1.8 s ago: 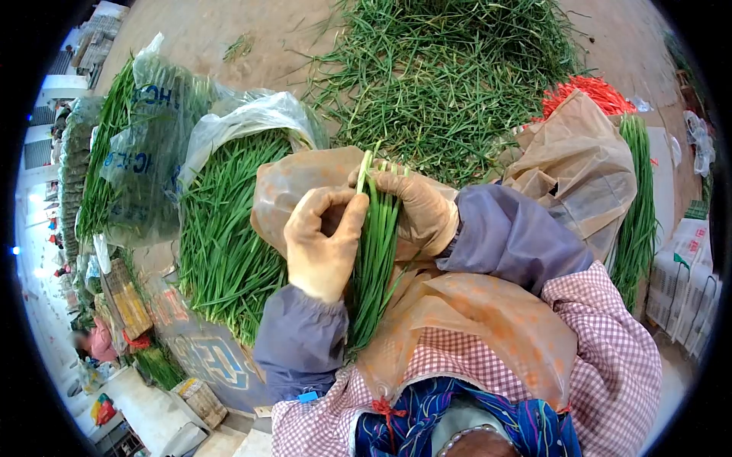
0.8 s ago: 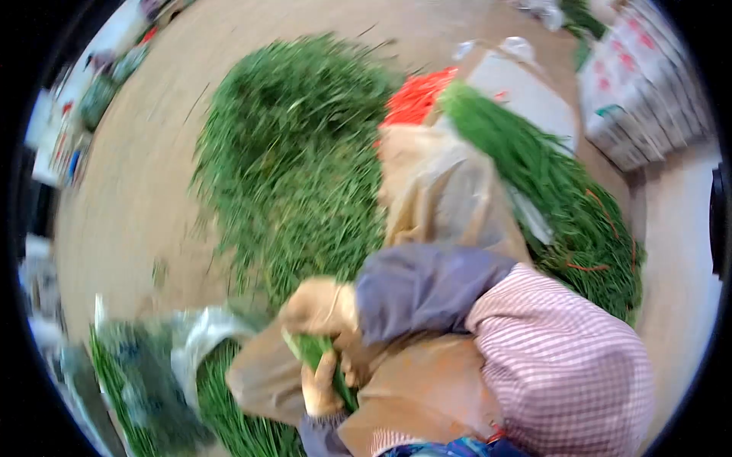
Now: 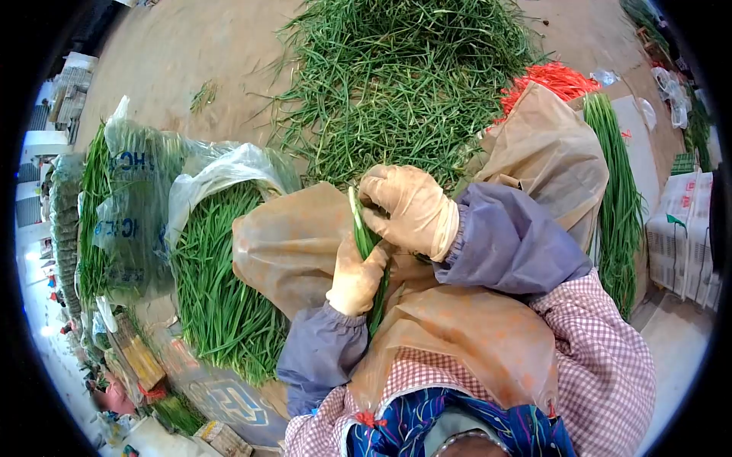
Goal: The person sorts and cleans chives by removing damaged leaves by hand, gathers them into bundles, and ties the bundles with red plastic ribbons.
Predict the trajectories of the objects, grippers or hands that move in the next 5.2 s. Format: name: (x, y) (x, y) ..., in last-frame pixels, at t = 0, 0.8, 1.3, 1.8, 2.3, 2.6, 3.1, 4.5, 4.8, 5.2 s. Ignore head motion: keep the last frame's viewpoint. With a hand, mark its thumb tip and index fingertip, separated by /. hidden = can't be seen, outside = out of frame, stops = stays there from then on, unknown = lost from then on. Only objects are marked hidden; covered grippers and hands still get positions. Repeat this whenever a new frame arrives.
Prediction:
small bunch of green chives: (369, 254) (297, 233) (320, 212) (290, 200) (461, 138) (612, 145) hidden hidden hidden hidden
left hand: (388, 239)/(381, 223) (240, 178)/(247, 166) (246, 141)/(255, 132) (186, 156)/(193, 147) (458, 82)/(434, 58) (524, 180)/(508, 138) (272, 344)/(269, 329) (174, 381)/(167, 374) (200, 387)/(184, 386) (228, 349)/(209, 344)
right hand: (366, 208)/(366, 195) (472, 57)/(479, 50) (344, 215)/(319, 179) (460, 106)/(456, 91) (465, 175)/(470, 85) (614, 147)/(618, 116) (489, 100)/(452, 54) (180, 335)/(160, 311) (169, 323)/(150, 305) (168, 319)/(149, 301)

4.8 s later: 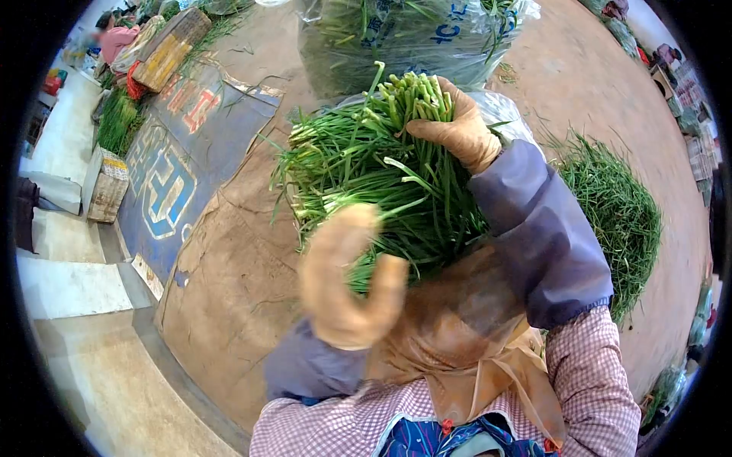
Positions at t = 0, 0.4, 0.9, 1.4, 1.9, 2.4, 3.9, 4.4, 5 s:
thick bunch of green chives: (421, 143) (437, 147) (441, 153) (431, 160) (515, 165) (589, 283) (579, 333) (560, 322) (553, 291)
left hand: (382, 244)/(367, 207) (400, 240)/(398, 208) (387, 156)/(363, 115) (403, 131)/(396, 105) (424, 202)/(421, 171) (421, 180)/(412, 146) (596, 359)/(575, 334) (582, 324)/(568, 320) (568, 311)/(558, 300)
right hand: (406, 130)/(408, 84) (415, 128)/(422, 86) (425, 155)/(430, 87) (410, 166)/(407, 98) (523, 119)/(519, 102) (664, 270)/(664, 243) (608, 288)/(598, 272) (570, 291)/(558, 282) (564, 265)/(555, 260)

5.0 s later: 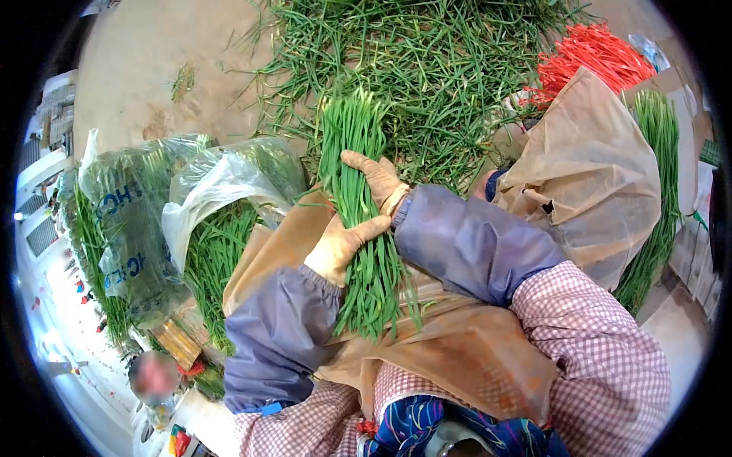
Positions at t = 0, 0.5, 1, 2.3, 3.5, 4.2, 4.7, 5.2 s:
thick bunch of green chives: (361, 211) (256, 186) (268, 269) (301, 326) (314, 307) (314, 305) (316, 287) (325, 284)
left hand: (388, 222)/(381, 204) (293, 254)/(279, 226) (290, 354)/(261, 326) (322, 380)/(290, 352) (332, 373)/(285, 347) (340, 373)/(292, 347) (346, 364)/(312, 341) (344, 358)/(315, 340)
right hand: (344, 155)/(343, 153) (363, 181)/(311, 197) (310, 161)/(261, 173) (308, 370)/(242, 354) (336, 340)/(300, 319) (319, 369)/(312, 360) (322, 372)/(311, 353) (379, 211)/(364, 190)

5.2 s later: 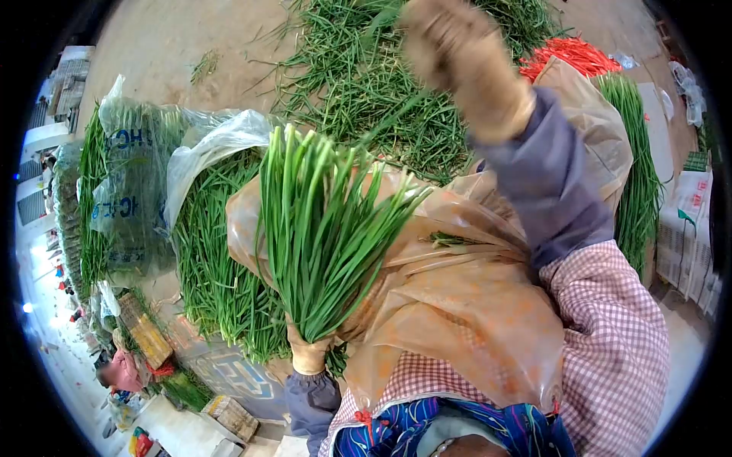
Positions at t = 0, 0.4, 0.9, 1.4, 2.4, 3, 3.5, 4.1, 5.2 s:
thick bunch of green chives: (323, 234) (320, 237) (323, 233) (322, 234) (380, 243) (420, 240) (413, 239) (410, 231) (391, 241)
left hand: (334, 321)/(303, 296) (333, 324)/(303, 299) (334, 322)/(308, 299) (333, 326)/(303, 299) (351, 363)/(342, 321) (413, 263)/(404, 185) (420, 250)/(409, 193) (415, 249)/(405, 190) (374, 196)/(374, 185)
right hand: (415, 30)/(402, 36) (357, 161)/(352, 152) (360, 164)/(360, 164) (444, 74)/(457, 50) (363, 125)/(338, 160) (430, 85)/(387, 120) (519, 29)/(505, 31) (539, 27)/(529, 23) (405, 161)/(392, 140)

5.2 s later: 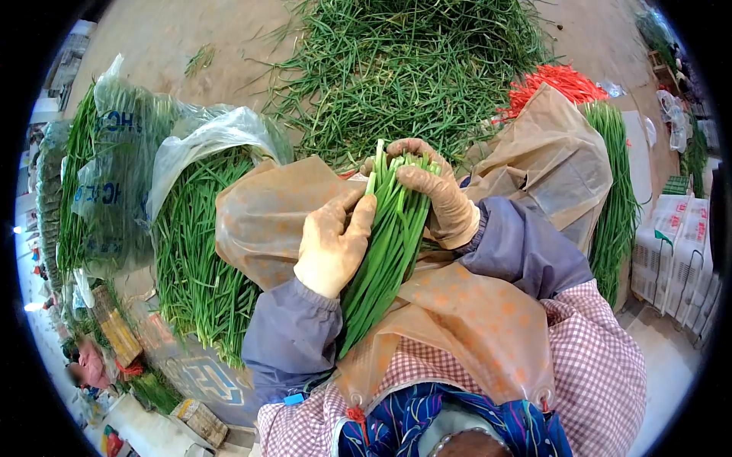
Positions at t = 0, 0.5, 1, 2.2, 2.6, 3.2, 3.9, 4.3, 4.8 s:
thick bunch of green chives: (387, 246) (388, 243) (402, 238) (667, 179) (640, 167) (622, 153) hidden hidden hidden
left hand: (372, 201)/(370, 191) (376, 174)/(372, 164) (413, 215)/(380, 162) (634, 156)/(612, 135) (614, 146)/(590, 135) (584, 116)/(572, 91) (220, 380)/(216, 377) (225, 348)/(207, 346) (221, 354)/(206, 351)
right hand: (406, 169)/(393, 149) (400, 166)/(394, 146) (386, 168)/(386, 145) (650, 203)/(664, 185) (610, 183)/(642, 164) (627, 144)/(645, 122) (209, 337)/(181, 330) (218, 327)/(197, 322) (179, 313)/(163, 302)

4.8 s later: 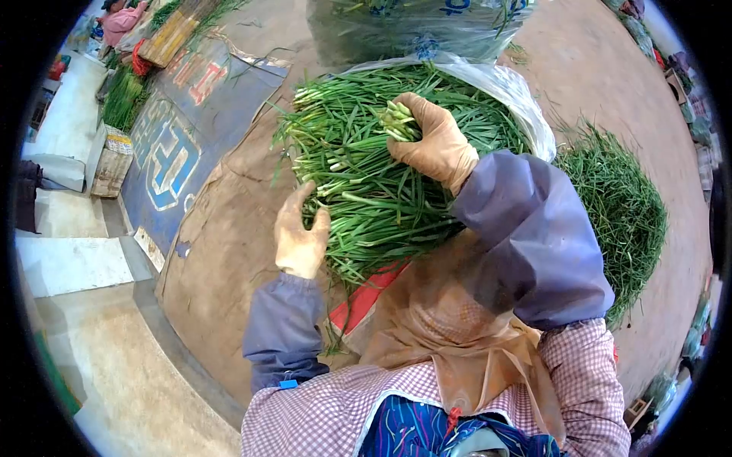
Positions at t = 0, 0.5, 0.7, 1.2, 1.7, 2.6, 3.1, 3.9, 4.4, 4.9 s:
bunch of long green chives: (406, 143) (535, 126) (636, 159) (587, 321) (568, 313) (597, 281) (545, 247) (551, 260) (553, 263) (542, 272)
left hand: (318, 210)/(305, 183) (407, 196)/(405, 167) (406, 195)/(404, 169) (663, 326)/(656, 247) (588, 358)/(570, 330) (570, 300)/(600, 269) (517, 289)/(502, 282) (516, 311)/(513, 292) (523, 323)/(515, 289) (510, 311)/(496, 308)
right hand: (389, 141)/(388, 107) (545, 83)/(554, 62) (699, 176)/(699, 168) (654, 277)/(657, 253) (629, 277)/(628, 262) (620, 282)/(610, 265) (628, 285)/(624, 272) (612, 248)/(616, 245) (555, 297)/(565, 285) (650, 270)/(647, 266)

